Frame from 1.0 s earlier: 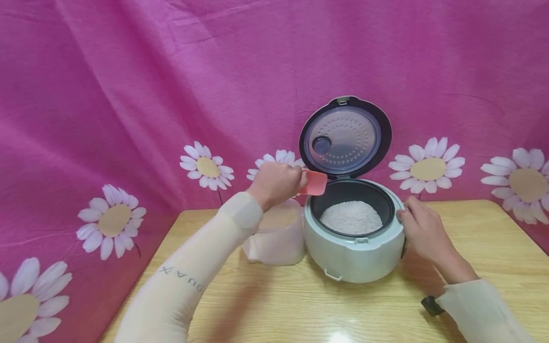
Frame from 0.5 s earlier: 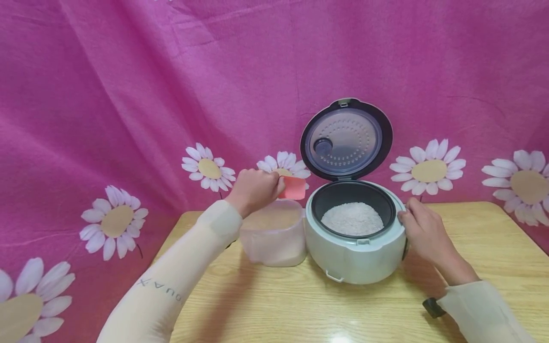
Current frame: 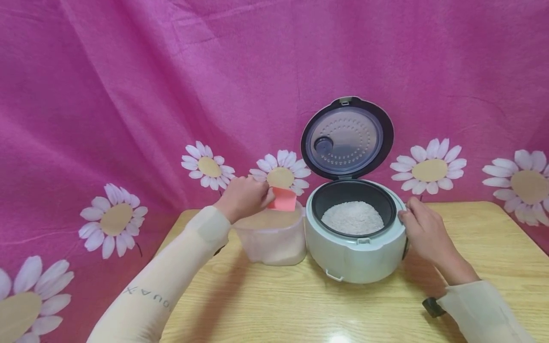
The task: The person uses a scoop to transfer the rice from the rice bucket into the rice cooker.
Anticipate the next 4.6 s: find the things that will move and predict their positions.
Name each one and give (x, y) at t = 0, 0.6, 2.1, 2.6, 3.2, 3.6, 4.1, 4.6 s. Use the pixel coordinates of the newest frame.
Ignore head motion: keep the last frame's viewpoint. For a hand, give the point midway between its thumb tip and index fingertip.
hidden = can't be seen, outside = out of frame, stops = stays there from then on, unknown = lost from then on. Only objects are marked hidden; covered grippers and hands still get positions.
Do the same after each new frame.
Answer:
pink plastic rice scoop: (280, 198) (273, 214) (268, 238) stops
left hand: (268, 194) (263, 208) (269, 225) stops

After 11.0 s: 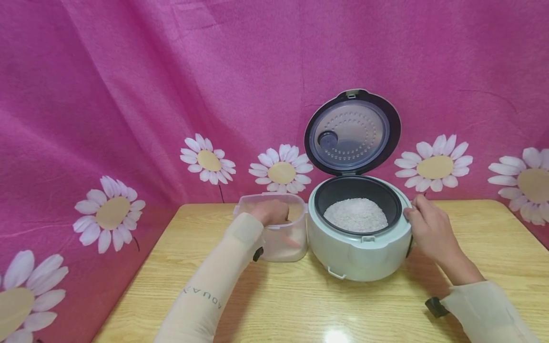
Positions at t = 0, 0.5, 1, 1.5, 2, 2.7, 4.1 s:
pink plastic rice scoop: (287, 234) (287, 232) (285, 223) (284, 219) (284, 215) (280, 210) (285, 196)
left hand: (285, 221) (287, 223) (284, 220) (278, 216) (276, 211) (271, 207) (272, 195)

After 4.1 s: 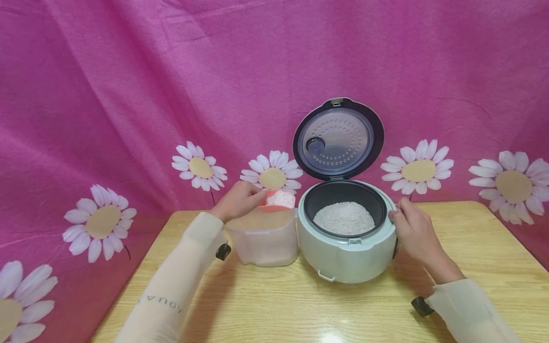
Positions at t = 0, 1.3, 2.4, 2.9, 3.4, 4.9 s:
pink plastic rice scoop: (275, 200) (294, 199) (298, 195) (301, 192) (302, 188) (253, 219)
left hand: (263, 199) (284, 193) (291, 188) (295, 184) (292, 180) (249, 214)

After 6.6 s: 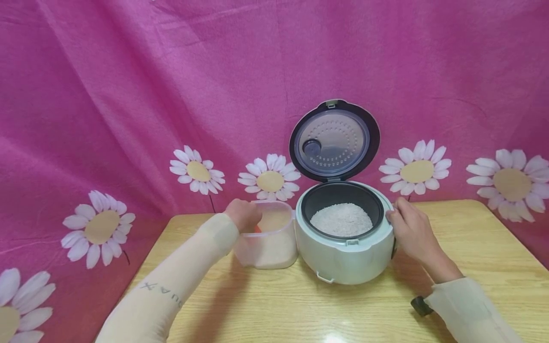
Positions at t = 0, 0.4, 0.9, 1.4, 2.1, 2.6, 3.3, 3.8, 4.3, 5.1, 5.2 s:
pink plastic rice scoop: (256, 230) (254, 231) (254, 233) (257, 231) (253, 241) (256, 242) (270, 235) (273, 243) stops
left hand: (252, 223) (252, 222) (251, 223) (255, 222) (254, 226) (259, 231) (271, 231) stops

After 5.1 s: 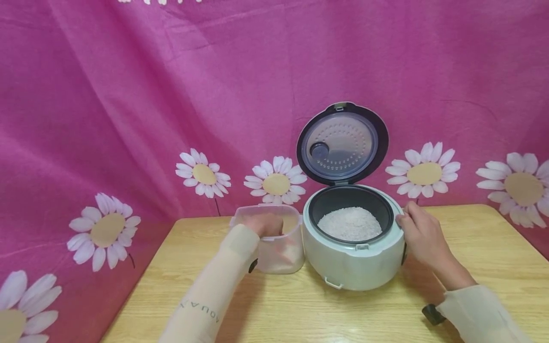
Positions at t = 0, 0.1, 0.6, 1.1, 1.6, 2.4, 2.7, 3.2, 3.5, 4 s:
pink plastic rice scoop: (280, 246) (280, 245) (280, 245) (280, 245) (280, 246) (280, 241) (280, 237) (280, 229) (280, 227) (279, 224)
left hand: (279, 232) (278, 232) (277, 233) (275, 233) (277, 234) (285, 236) (282, 234) (276, 228) (274, 226) (271, 221)

